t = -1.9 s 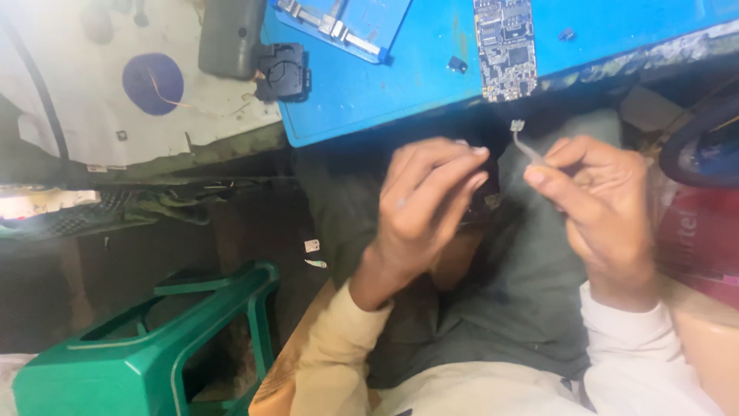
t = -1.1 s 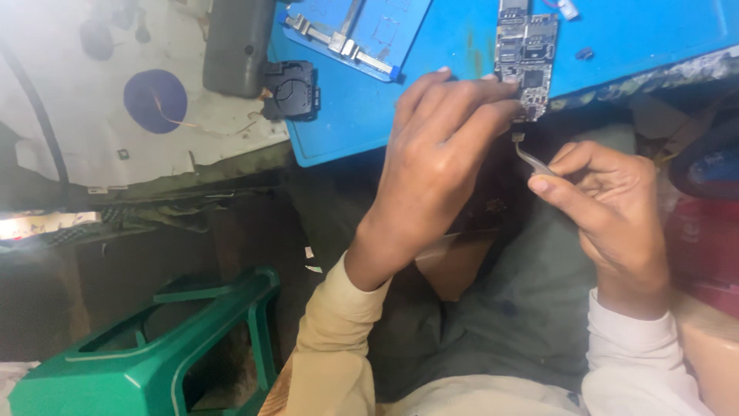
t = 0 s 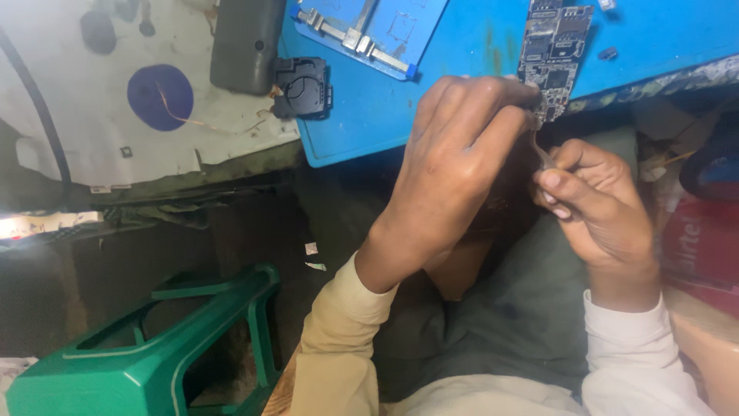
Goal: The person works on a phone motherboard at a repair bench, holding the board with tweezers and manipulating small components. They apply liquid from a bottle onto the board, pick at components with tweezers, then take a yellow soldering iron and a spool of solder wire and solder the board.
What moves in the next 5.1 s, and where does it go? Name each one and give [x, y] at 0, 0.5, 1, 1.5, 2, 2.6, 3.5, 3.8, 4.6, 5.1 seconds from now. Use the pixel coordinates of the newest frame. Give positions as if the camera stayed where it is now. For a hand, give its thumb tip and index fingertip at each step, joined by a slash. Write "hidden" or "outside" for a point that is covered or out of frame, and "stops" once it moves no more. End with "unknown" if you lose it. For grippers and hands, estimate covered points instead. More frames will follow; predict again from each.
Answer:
phone motherboard: [554, 58] [565, 52] [549, 82] [549, 82] [549, 82] [549, 82] [549, 82] [549, 82] [549, 82] [556, 72]
curved metal tweezers: [546, 161] [572, 148] [617, 177] [599, 188] [596, 190] [590, 189] [583, 189] [581, 191] [591, 186] [624, 160]
small silver charging connector: [543, 137] [561, 145] [582, 155] [573, 158] [567, 156] [559, 154] [553, 157] [550, 159] [559, 146] [593, 123]
left hand: [515, 151]/[523, 120] [526, 142]/[548, 103] [554, 180]/[565, 145] [551, 182]/[563, 160] [544, 178]/[552, 156] [537, 175]/[541, 151] [533, 174]/[542, 154] [530, 172]/[539, 155] [534, 166]/[530, 131] [531, 108]/[557, 82]
right hand: [550, 179]/[558, 185] [576, 166]/[584, 181] [644, 193]/[614, 221] [629, 187]/[593, 219] [622, 185]/[577, 214] [608, 188]/[572, 212] [595, 209]/[568, 211] [590, 206]/[563, 210] [604, 201]/[575, 206] [623, 173]/[643, 165]

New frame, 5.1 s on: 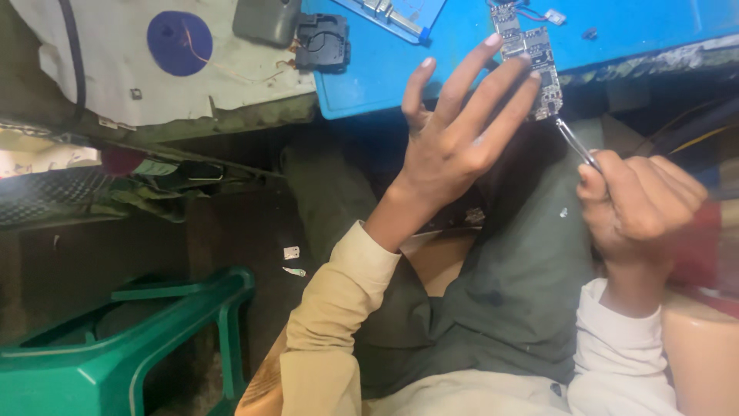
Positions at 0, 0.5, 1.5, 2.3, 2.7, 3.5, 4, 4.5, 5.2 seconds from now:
curved metal tweezers: [585, 155] [583, 165] [579, 158] [602, 155] [604, 155] [606, 155] [604, 154] [599, 151] [632, 178]
small silver charging connector: [559, 121] [550, 137] [542, 127] [565, 126] [568, 123] [572, 123] [568, 122] [562, 122] hidden
left hand: [508, 101]/[530, 75] [507, 116]/[525, 78] [507, 117]/[527, 80] [525, 116]/[537, 76] [530, 121]/[537, 76] [530, 117]/[540, 75] [524, 113]/[537, 75] [510, 120]/[544, 91] [507, 132]/[540, 111]
right hand: [585, 164]/[600, 162] [577, 177]/[600, 157] [575, 171]/[599, 151] [596, 173]/[626, 159] [598, 174]/[628, 163] [603, 171]/[630, 162] [598, 168]/[623, 151] [596, 167]/[619, 152] [627, 195]/[646, 168]

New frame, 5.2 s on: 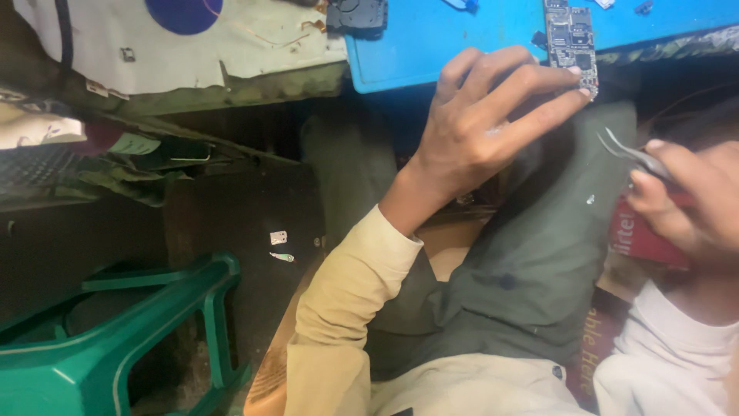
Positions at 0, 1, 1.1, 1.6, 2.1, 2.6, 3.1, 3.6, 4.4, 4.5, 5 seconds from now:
phone motherboard: [570, 39] [559, 34] [559, 34] [559, 36] [560, 35] [563, 34] [564, 35] [562, 36] [560, 40] [559, 41] [546, 15]
curved metal tweezers: [647, 162] [635, 119] [617, 117] [611, 111] [609, 107] [609, 102] [613, 104] [613, 104] [603, 113] [602, 112] [579, 99]
left hand: [535, 111]/[575, 88] [538, 103]/[563, 79] [534, 104]/[561, 81] [534, 104]/[564, 82] [538, 104]/[564, 82] [545, 106]/[573, 81] [555, 97]/[569, 69] [550, 104]/[573, 78] [553, 109]/[576, 84] [550, 112]/[574, 83] [533, 97]/[557, 73]
right hand: [640, 179]/[662, 152] [570, 106]/[583, 96] [571, 105]/[585, 95] [571, 103]/[583, 95] [575, 101]/[587, 93] [578, 103]/[592, 91] [580, 107]/[591, 94] [579, 111]/[593, 98] [573, 108]/[591, 97] [569, 109]/[587, 96] [553, 95]/[572, 80]

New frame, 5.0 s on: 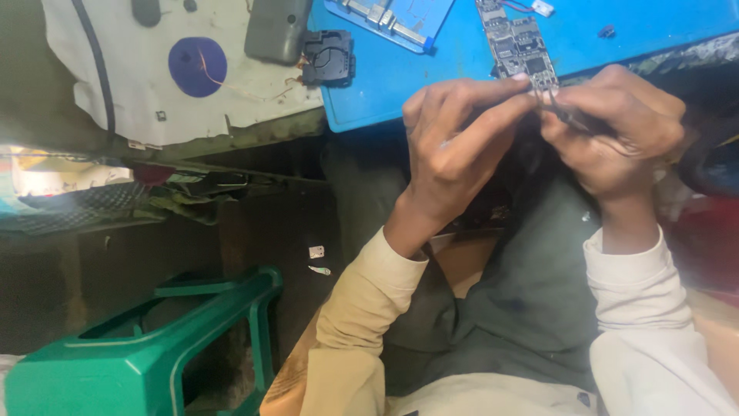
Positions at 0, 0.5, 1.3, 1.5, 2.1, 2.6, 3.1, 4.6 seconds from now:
phone motherboard: [517, 43] [518, 25] [522, 21] stops
curved metal tweezers: [570, 116] [559, 98] [562, 93] [586, 83] [653, 98] [647, 122] [653, 114] [628, 113]
small black component: [493, 70] [493, 70] [493, 70] [493, 70] [493, 70] [493, 65] [492, 61] [549, 65]
left hand: [513, 119]/[524, 98] [509, 106]/[514, 83] [511, 93]/[512, 61] [510, 92]/[509, 50] [458, 130]/[461, 123] [487, 81]/[478, 54] [481, 78]/[477, 53] [525, 87]/[534, 51]
right hand: [544, 114]/[562, 97] [541, 97]/[548, 82] [538, 87]/[548, 79] [567, 82]/[579, 73] [628, 110]/[649, 90] [625, 126]/[644, 109] [635, 124]/[645, 111] [618, 125]/[630, 114]

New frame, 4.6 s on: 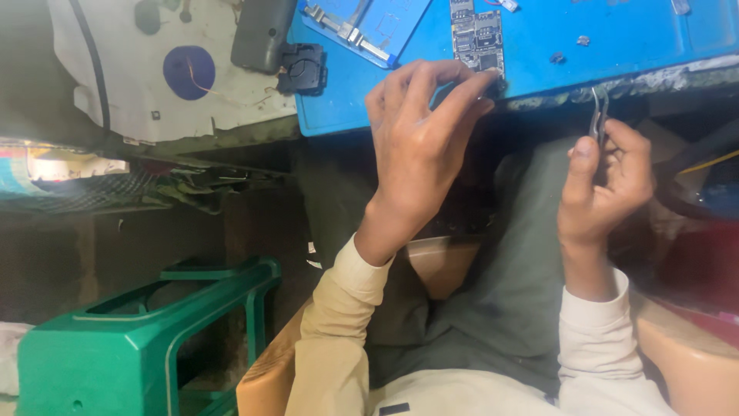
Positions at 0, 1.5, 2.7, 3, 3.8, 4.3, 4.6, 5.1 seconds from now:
curved metal tweezers: [598, 131] [603, 130] [605, 129] [618, 134] [687, 38] [672, 36] [662, 36] [662, 36]
left hand: [486, 104]/[489, 72] [478, 110]/[473, 85] [483, 110]/[478, 72] [471, 128]/[462, 90] [424, 155]/[395, 182] [397, 139]/[389, 139] [408, 150]/[382, 154] [381, 183]/[385, 173]
right hand: [587, 141]/[601, 132] [593, 142]/[606, 135] [595, 141]/[604, 136] [608, 150]/[617, 137] [661, 50]/[679, 46] [673, 50]/[683, 33] [561, 151]/[566, 153] [469, 276]/[472, 261]

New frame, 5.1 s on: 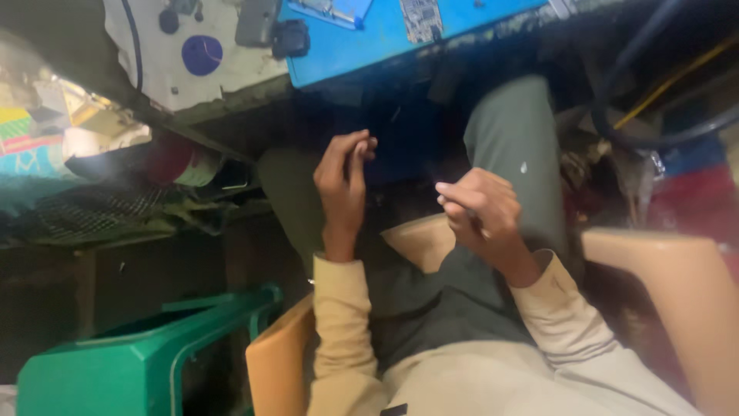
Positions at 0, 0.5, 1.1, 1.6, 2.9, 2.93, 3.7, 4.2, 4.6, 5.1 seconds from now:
yellow soldering iron: hidden hidden hidden hidden [543, 145] [543, 139] outside outside outside outside
left hand: [364, 143]/[366, 133] [374, 255]/[367, 252] [432, 169]/[428, 144] [427, 172]/[426, 155] [537, 195]/[525, 179] [535, 192]/[525, 174] [285, 63]/[261, 41] [320, 71]/[294, 48] stops
right hand: [447, 202]/[448, 189] [651, 95]/[647, 105] [549, 121]/[559, 118] [537, 132]/[553, 122] [525, 230]/[541, 204] [538, 219]/[554, 192] outside outside outside outside

